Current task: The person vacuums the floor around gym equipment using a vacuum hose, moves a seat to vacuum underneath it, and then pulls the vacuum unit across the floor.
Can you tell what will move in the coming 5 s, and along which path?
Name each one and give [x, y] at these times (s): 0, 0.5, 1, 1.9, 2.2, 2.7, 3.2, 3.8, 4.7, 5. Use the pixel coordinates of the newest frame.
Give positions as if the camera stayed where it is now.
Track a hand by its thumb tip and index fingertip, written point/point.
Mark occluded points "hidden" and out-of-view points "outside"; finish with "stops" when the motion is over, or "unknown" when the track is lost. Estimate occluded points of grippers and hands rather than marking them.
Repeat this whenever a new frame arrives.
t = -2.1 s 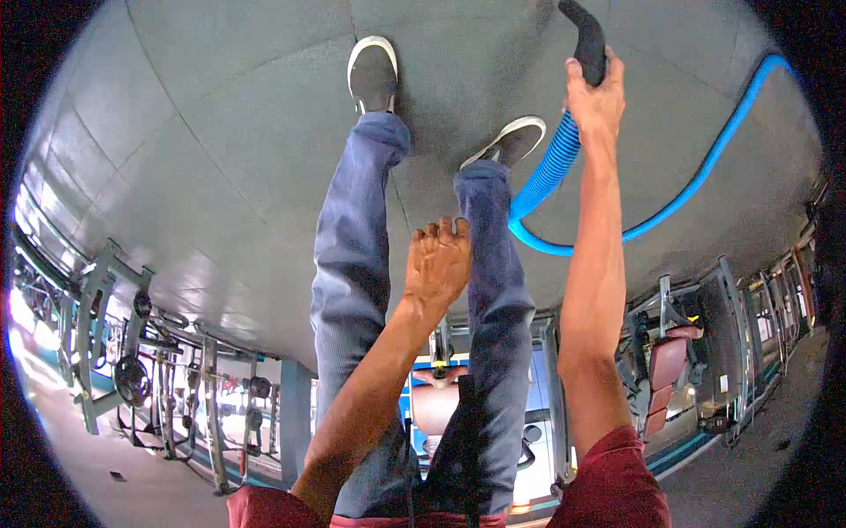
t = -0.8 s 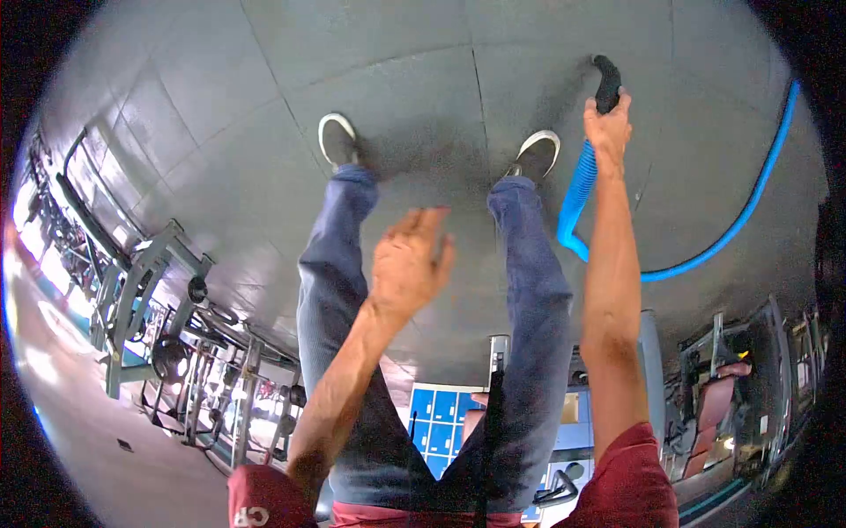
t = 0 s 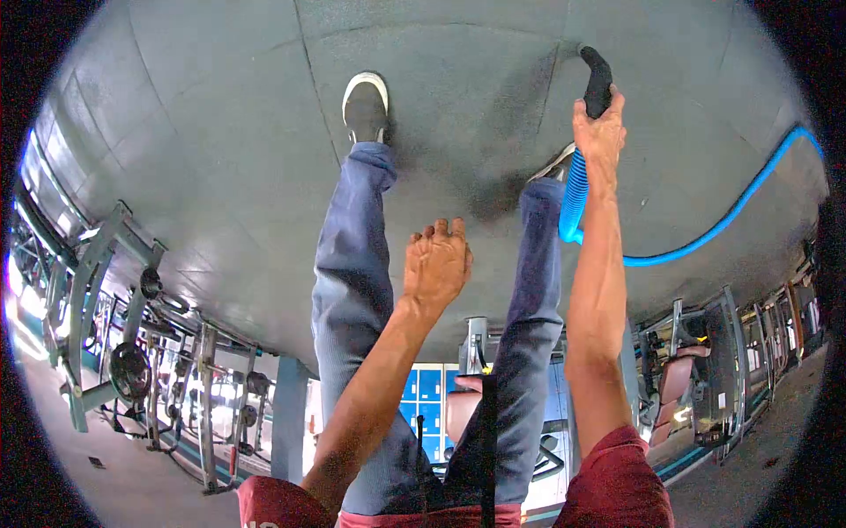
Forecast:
blue vacuum hose with black nozzle: [598, 84] [531, 66] [452, 55] [296, 73] [289, 66] [396, 50] [326, 49] [273, 50] [630, 270] [691, 224]
left hand: [463, 247]/[456, 230] [456, 252]/[448, 226] [454, 275]/[441, 251] [444, 280]/[437, 257] [444, 272]/[438, 257] [455, 270]/[441, 246] [453, 266]/[443, 247] [454, 279]/[439, 256] [465, 278]/[465, 259] [519, 325]/[519, 303]
right hand: [580, 101]/[615, 85] [512, 91]/[549, 65] [439, 89]/[471, 50] [307, 102]/[306, 61] [303, 97]/[298, 56] [415, 83]/[404, 38] [352, 81]/[334, 37] [293, 73]/[284, 45] [618, 279]/[633, 274] [678, 232]/[697, 225]

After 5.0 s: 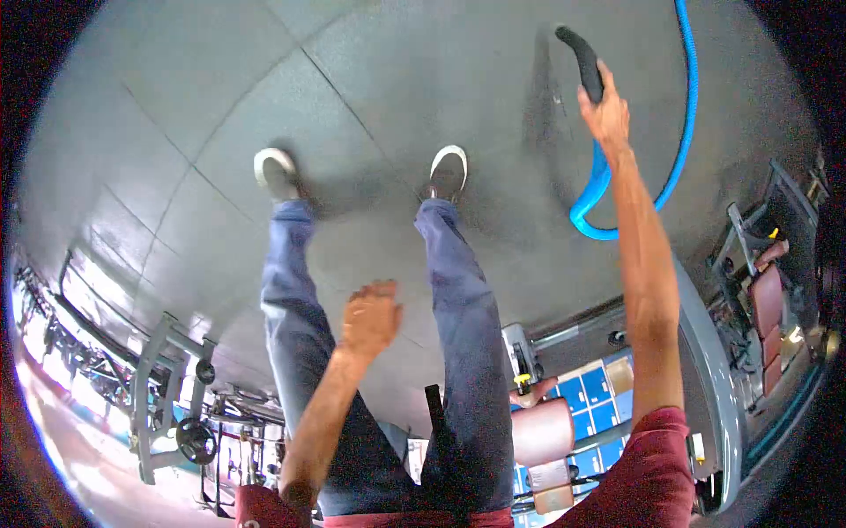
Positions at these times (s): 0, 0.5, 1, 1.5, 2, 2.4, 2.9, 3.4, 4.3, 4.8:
blue vacuum hose with black nozzle: [588, 66] outside [561, 7] [575, 77] [598, 156] [623, 85] [620, 74] [600, 119] [560, 17] [563, 81]
left hand: [399, 308]/[390, 284] [469, 238]/[459, 219] [512, 243]/[507, 228] [524, 247]/[514, 231] [524, 244]/[516, 229] [528, 240]/[519, 225] [531, 236]/[524, 220] [532, 232]/[523, 213] [526, 222]/[518, 204] [526, 231]/[517, 212]
right hand: [580, 88]/[601, 62] outside [554, 9]/outside [577, 101]/[584, 71] [597, 178]/[609, 152] [619, 104]/[634, 81] [616, 90]/[629, 69] [599, 144]/[615, 118] [555, 36]/[575, 14] [562, 106]/[575, 76]

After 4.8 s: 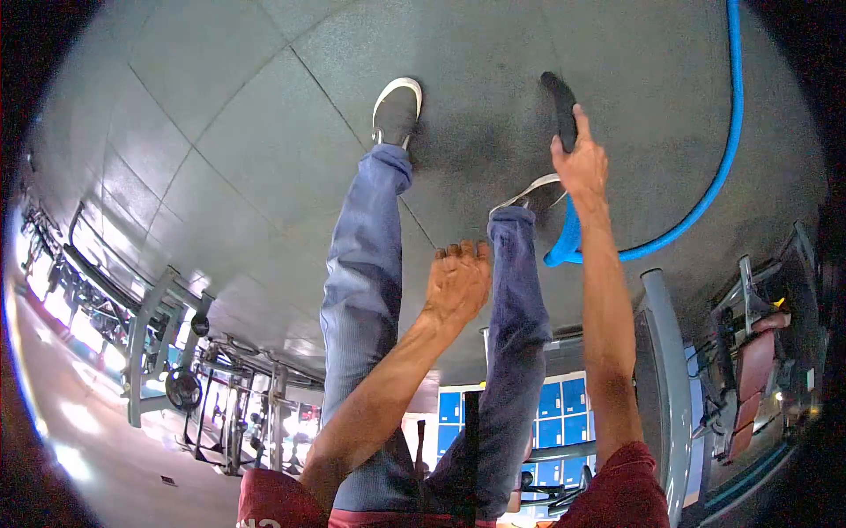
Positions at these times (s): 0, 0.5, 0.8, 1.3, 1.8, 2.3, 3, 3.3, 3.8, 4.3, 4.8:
blue vacuum hose with black nozzle: [564, 111] [578, 76] [572, 72] [578, 158] [549, 110] [704, 184] [723, 158] [707, 159] [666, 172] [607, 183] [556, 197]
left hand: [482, 275]/[476, 255] [484, 274]/[478, 255] [484, 275]/[479, 254] [487, 274]/[479, 255] [484, 275]/[479, 251] [487, 271]/[483, 251] [499, 281]/[498, 259] [489, 282]/[487, 267] [469, 279]/[467, 257] [438, 288]/[436, 271] [442, 323]/[438, 307]
right hand: [557, 140]/[581, 107] [567, 105]/[594, 75] [564, 98]/[589, 67] [569, 192]/[596, 158] [546, 141]/[564, 105] [694, 190]/[705, 189] [713, 160]/[725, 160] [698, 163]/[714, 165] [654, 179]/[673, 178] [590, 196]/[616, 188] [540, 213]/[569, 197]

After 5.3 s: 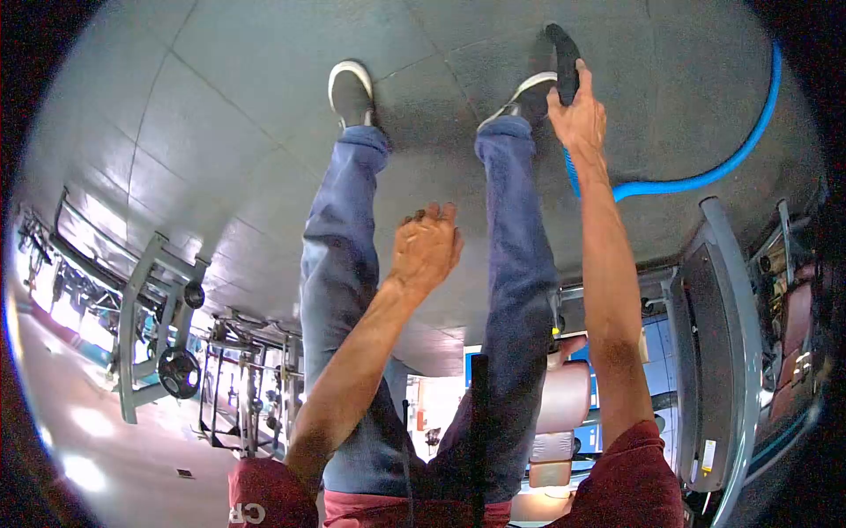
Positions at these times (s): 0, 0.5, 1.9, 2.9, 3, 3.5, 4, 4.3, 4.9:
blue vacuum hose with black nozzle: [566, 63] [481, 81] [419, 131] [558, 69] [550, 81] [284, 188] [273, 184] [298, 165] [420, 111]
left hand: [454, 235]/[445, 213] [426, 252]/[418, 234] [444, 261]/[435, 247] [432, 279]/[421, 265] [426, 280]/[415, 266] [388, 281]/[383, 270] [384, 283]/[374, 269] [397, 278]/[388, 266] [421, 277]/[412, 264]
right hand: [552, 90]/[582, 62] [471, 114]/[496, 77] [437, 164]/[432, 124] [556, 102]/[576, 67] [551, 111]/[567, 71] [312, 204]/[285, 188] [296, 193]/[272, 180] [323, 172]/[298, 159] [452, 135]/[419, 103]

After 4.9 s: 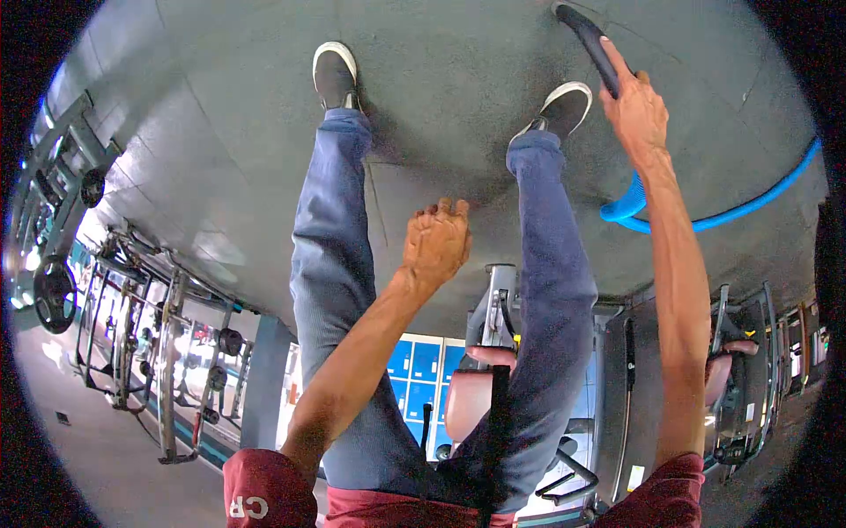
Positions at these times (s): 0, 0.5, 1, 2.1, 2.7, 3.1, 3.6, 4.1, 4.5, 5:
blue vacuum hose with black nozzle: [594, 46] [530, 66] [371, 76] [588, 123] [622, 158] [653, 240] [671, 228] [689, 242] [721, 192] [762, 199]
left hand: [462, 235]/[455, 212] [452, 240]/[445, 222] [437, 248]/[429, 221] [433, 238]/[429, 220] [424, 230]/[423, 204] [417, 235]/[414, 212] [489, 266]/[491, 243] [676, 298]/[685, 271] [689, 249]/[691, 221] [773, 248]/[773, 217]
right hand: [605, 90]/[606, 39] [546, 126]/[553, 70] [397, 119]/[376, 76] [576, 148]/[601, 119] [601, 181]/[635, 167] [645, 239]/[659, 244] [662, 227]/[677, 233] [682, 243]/[691, 248] [717, 183]/[718, 200] [757, 213]/[757, 211]

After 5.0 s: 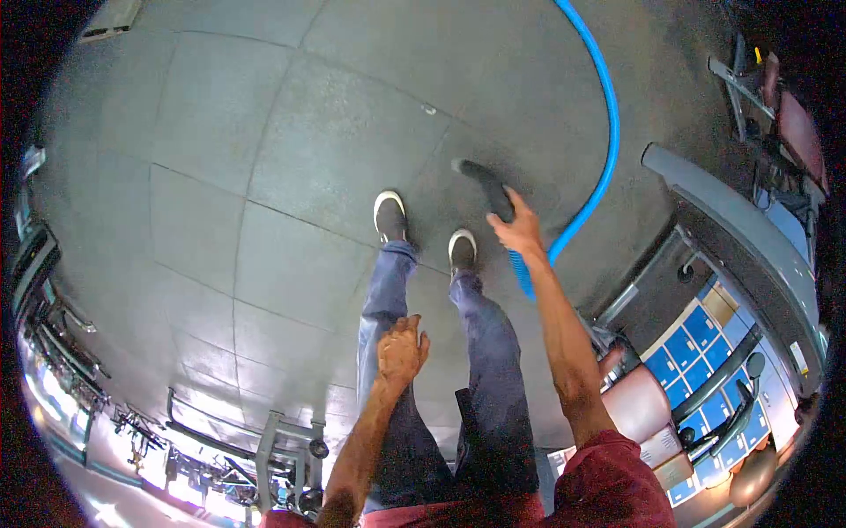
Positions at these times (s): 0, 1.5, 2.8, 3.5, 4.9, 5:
blue vacuum hose with black nozzle: [492, 189] [610, 65] [619, 8] outside outside outside
left hand: [424, 334]/[417, 318] [578, 117]/[564, 105] [610, 119]/[598, 109] [608, 92]/[593, 84] [587, 43]/[573, 36] [608, 59]/[593, 55]
right hand: [492, 216]/[511, 185] [605, 74]/[618, 64] [621, 17]/[626, 8] outside outside outside

